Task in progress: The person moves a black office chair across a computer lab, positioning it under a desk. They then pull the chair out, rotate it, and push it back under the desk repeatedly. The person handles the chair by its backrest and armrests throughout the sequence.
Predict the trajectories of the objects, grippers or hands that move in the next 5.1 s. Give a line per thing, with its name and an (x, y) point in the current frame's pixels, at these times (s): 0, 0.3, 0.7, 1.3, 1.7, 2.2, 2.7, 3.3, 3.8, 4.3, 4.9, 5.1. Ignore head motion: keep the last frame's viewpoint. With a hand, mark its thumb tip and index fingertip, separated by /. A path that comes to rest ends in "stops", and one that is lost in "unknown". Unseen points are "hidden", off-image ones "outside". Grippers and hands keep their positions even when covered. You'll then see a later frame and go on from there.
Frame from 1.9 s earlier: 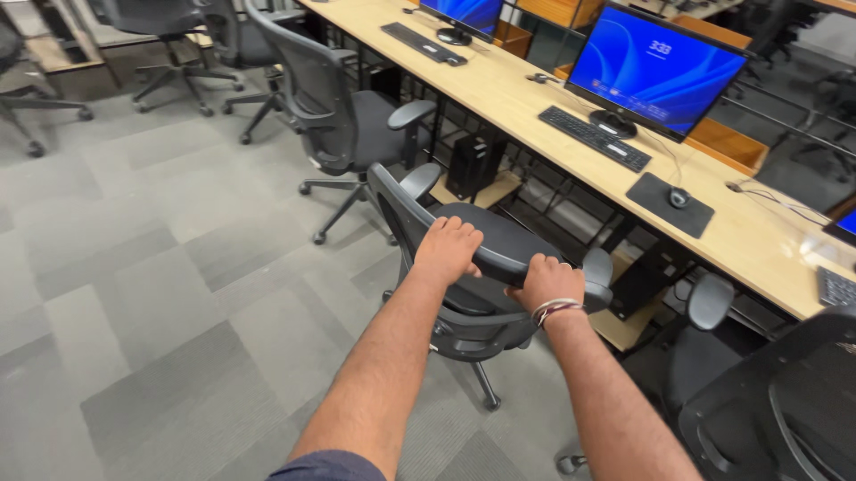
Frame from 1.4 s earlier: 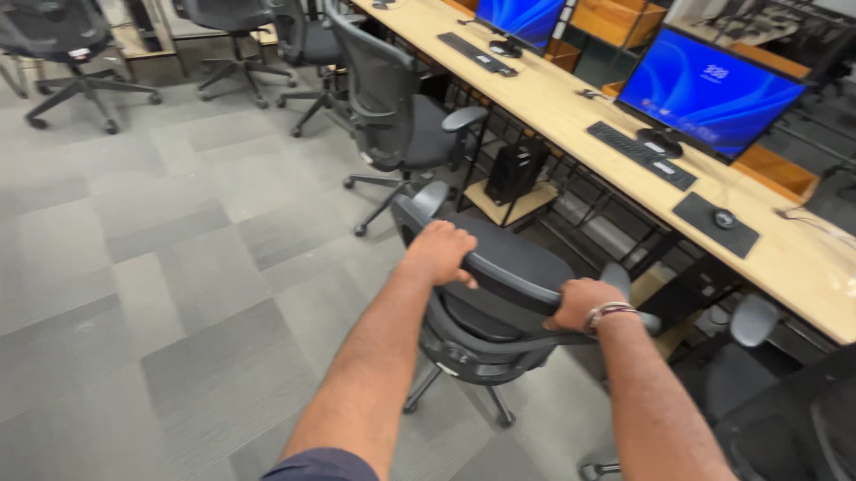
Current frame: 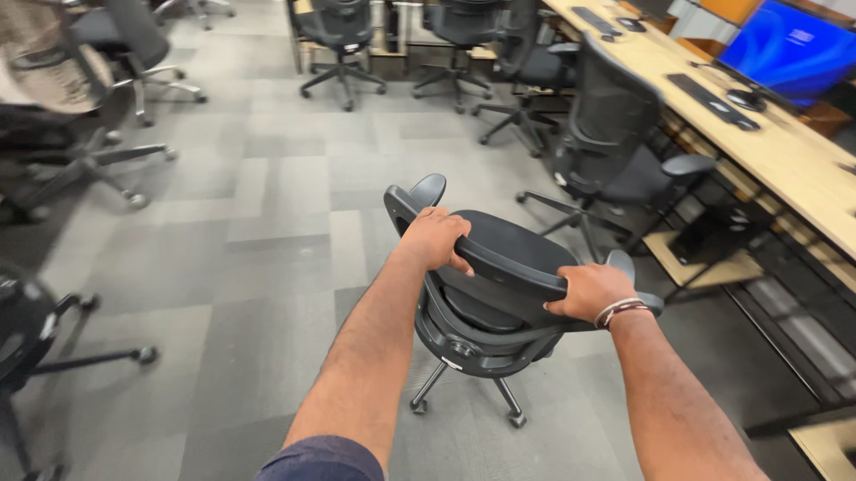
black mesh-back office chair: (492, 297) (453, 281) (411, 255) (360, 190) (337, 166) (289, 133) (267, 123) (247, 93) (229, 73) (217, 59) (208, 44) (210, 40)
left hand: (468, 277)/(461, 238) (444, 265)/(428, 230) (418, 232)/(399, 199) (351, 182)/(328, 158) (327, 155)/(305, 131) (274, 132)/(255, 112) (264, 109)/(246, 90) (236, 84)/(221, 68) (210, 73)/(200, 56) (198, 60)/(190, 43) (196, 41)/(190, 24) (200, 37)/(192, 20)
right hand: (549, 308)/(562, 286) (520, 280)/(531, 254) (489, 241)/(497, 217) (412, 181)/(419, 156) (386, 152)/(390, 126) (332, 128)/(337, 106) (322, 112)/(327, 94) (286, 79)/(292, 67) (262, 63)/(266, 52) (244, 50)/(252, 39) (237, 33)/(247, 25) (241, 29)/(248, 22)

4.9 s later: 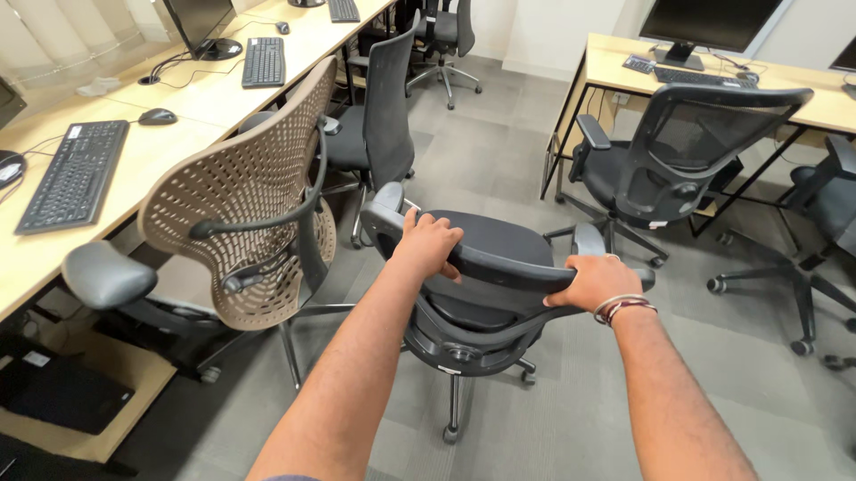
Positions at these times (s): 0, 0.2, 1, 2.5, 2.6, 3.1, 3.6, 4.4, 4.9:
black mesh-back office chair: (475, 299) (477, 274) (478, 211) (508, 170) (507, 170) (508, 158) (513, 155) (531, 126) (523, 119)
left hand: (454, 285)/(454, 242) (460, 261)/(457, 223) (486, 206)/(475, 179) (484, 159)/(455, 135) (482, 150)/(456, 126) (486, 142)/(461, 120) (495, 134)/(470, 114) (497, 104)/(480, 88) (492, 96)/(478, 77)
right hand: (548, 304)/(568, 279) (548, 275)/(563, 253) (554, 206)/(562, 187) (540, 167)/(558, 149) (539, 163)/(557, 145) (545, 158)/(563, 139) (549, 152)/(565, 131) (555, 115)/(570, 101) (541, 111)/(561, 99)

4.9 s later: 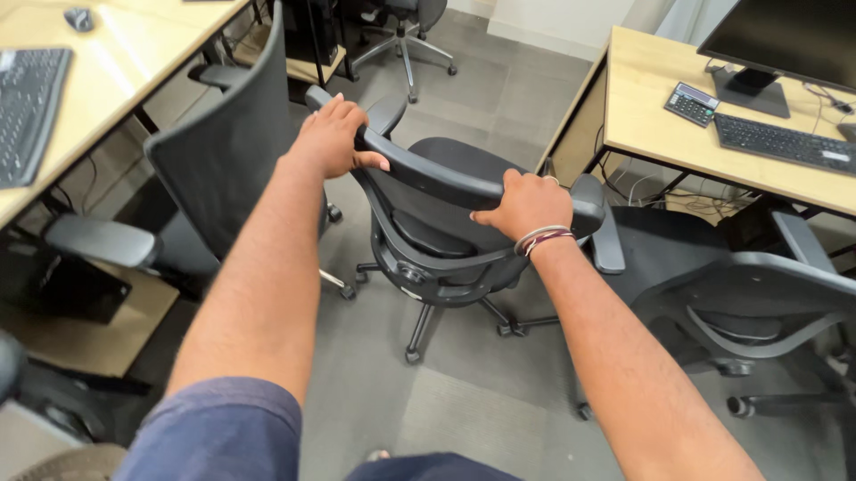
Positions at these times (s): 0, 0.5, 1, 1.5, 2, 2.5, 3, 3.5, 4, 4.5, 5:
black mesh-back office chair: (441, 224) (421, 180) (430, 146) (436, 129) (423, 106) (401, 87) (369, 75) (344, 67) (324, 54) (308, 63) (307, 55)
left hand: (387, 171)/(364, 123) (379, 134)/(358, 95) (407, 111)/(371, 75) (432, 98)/(400, 82) (410, 67)/(378, 57) (402, 55)/(373, 47) (397, 35)/(366, 41) (375, 17)/(346, 24) (355, 3)/(328, 12) (331, 4)/(304, 11) outside
right hand: (473, 221)/(515, 194) (450, 175)/(483, 150) (475, 142)/(494, 109) (502, 113)/(521, 70) (459, 74)/(482, 41) (447, 53)/(464, 24) (431, 35)/(439, 1) (401, 14)/outside outside (348, 1)/outside outside

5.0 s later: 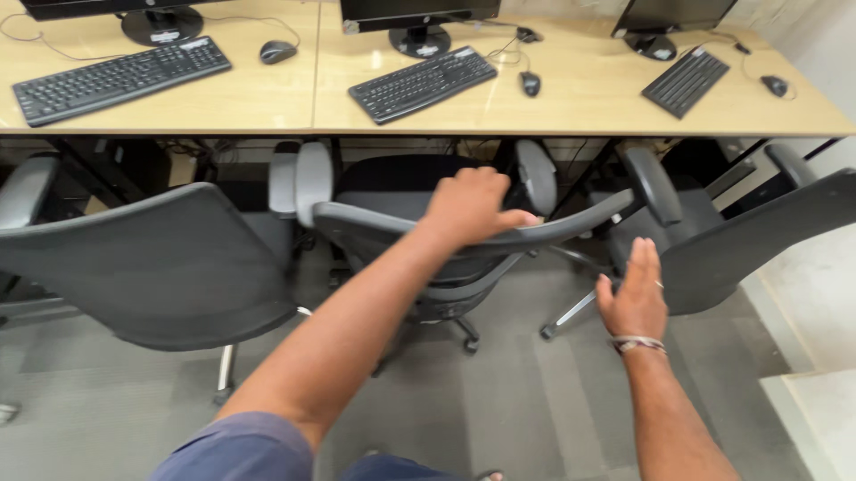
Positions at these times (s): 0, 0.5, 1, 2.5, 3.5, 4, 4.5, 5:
black mesh-back office chair: (435, 254) (393, 271) stops
black solid-back office chair with chrome legs: (722, 243) (722, 243) (698, 265) (694, 295) (742, 378) (749, 444) outside outside
left hand: (532, 225)/(493, 197) (717, 271)/(727, 209) (845, 274)/outside (805, 342)/(827, 280) (854, 373)/(844, 332) outside/(833, 368) (792, 465)/(811, 394) (788, 473)/(796, 388)
right hand: (604, 278)/(641, 239) (847, 307)/outside outside (832, 327)/outside outside outside outside outside

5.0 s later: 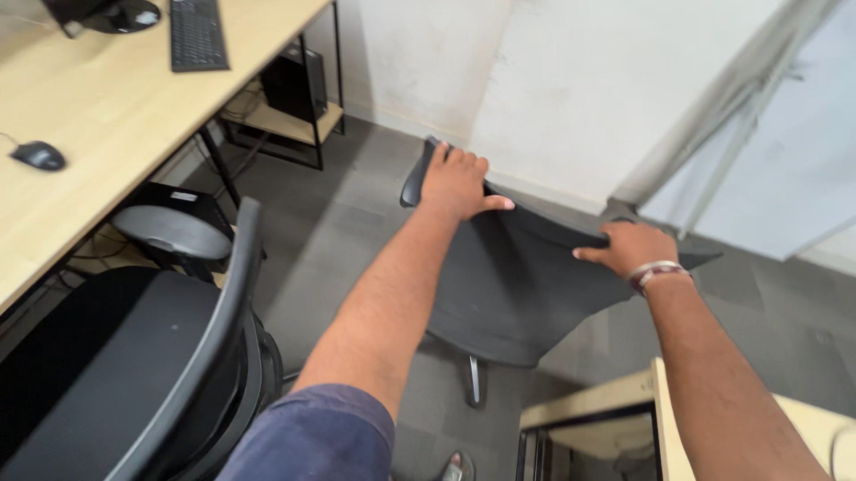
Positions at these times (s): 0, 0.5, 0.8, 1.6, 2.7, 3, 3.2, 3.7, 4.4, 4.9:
black solid-back office chair with chrome legs: (515, 281) (529, 294) (526, 351) (533, 447) outside outside outside outside outside hidden
left hand: (514, 210)/(478, 164) (521, 226)/(484, 178) (520, 276)/(480, 218) (530, 392)/(474, 332) outside outside outside outside unknown
right hand: (576, 256)/(604, 239) (574, 269)/(611, 264) (579, 325)/(619, 323) (613, 419)/(647, 373) outside outside outside outside outside unknown

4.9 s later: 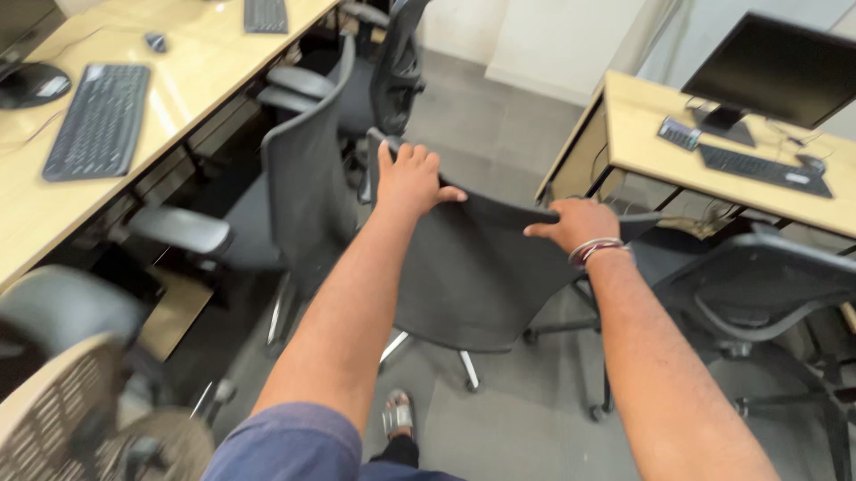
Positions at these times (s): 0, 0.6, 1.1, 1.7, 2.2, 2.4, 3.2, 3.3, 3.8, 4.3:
black solid-back office chair with chrome legs: (476, 270) (437, 288) (422, 309) (435, 322) (458, 323) (467, 378) (474, 459) (472, 473) outside outside
left hand: (466, 195)/(430, 162) (441, 216)/(413, 181) (415, 224)/(392, 188) (429, 234)/(405, 194) (456, 262)/(424, 229) (458, 297)/(431, 256) (476, 363)/(438, 310) (480, 387)/(444, 330) outside/(450, 456) outside
right hand: (527, 233)/(554, 213) (506, 263)/(540, 252) (478, 283)/(519, 277) (505, 292)/(548, 280) (533, 308)/(577, 292) (540, 356)/(592, 351) (566, 425)/(619, 418) (571, 447)/(619, 432) outside outside

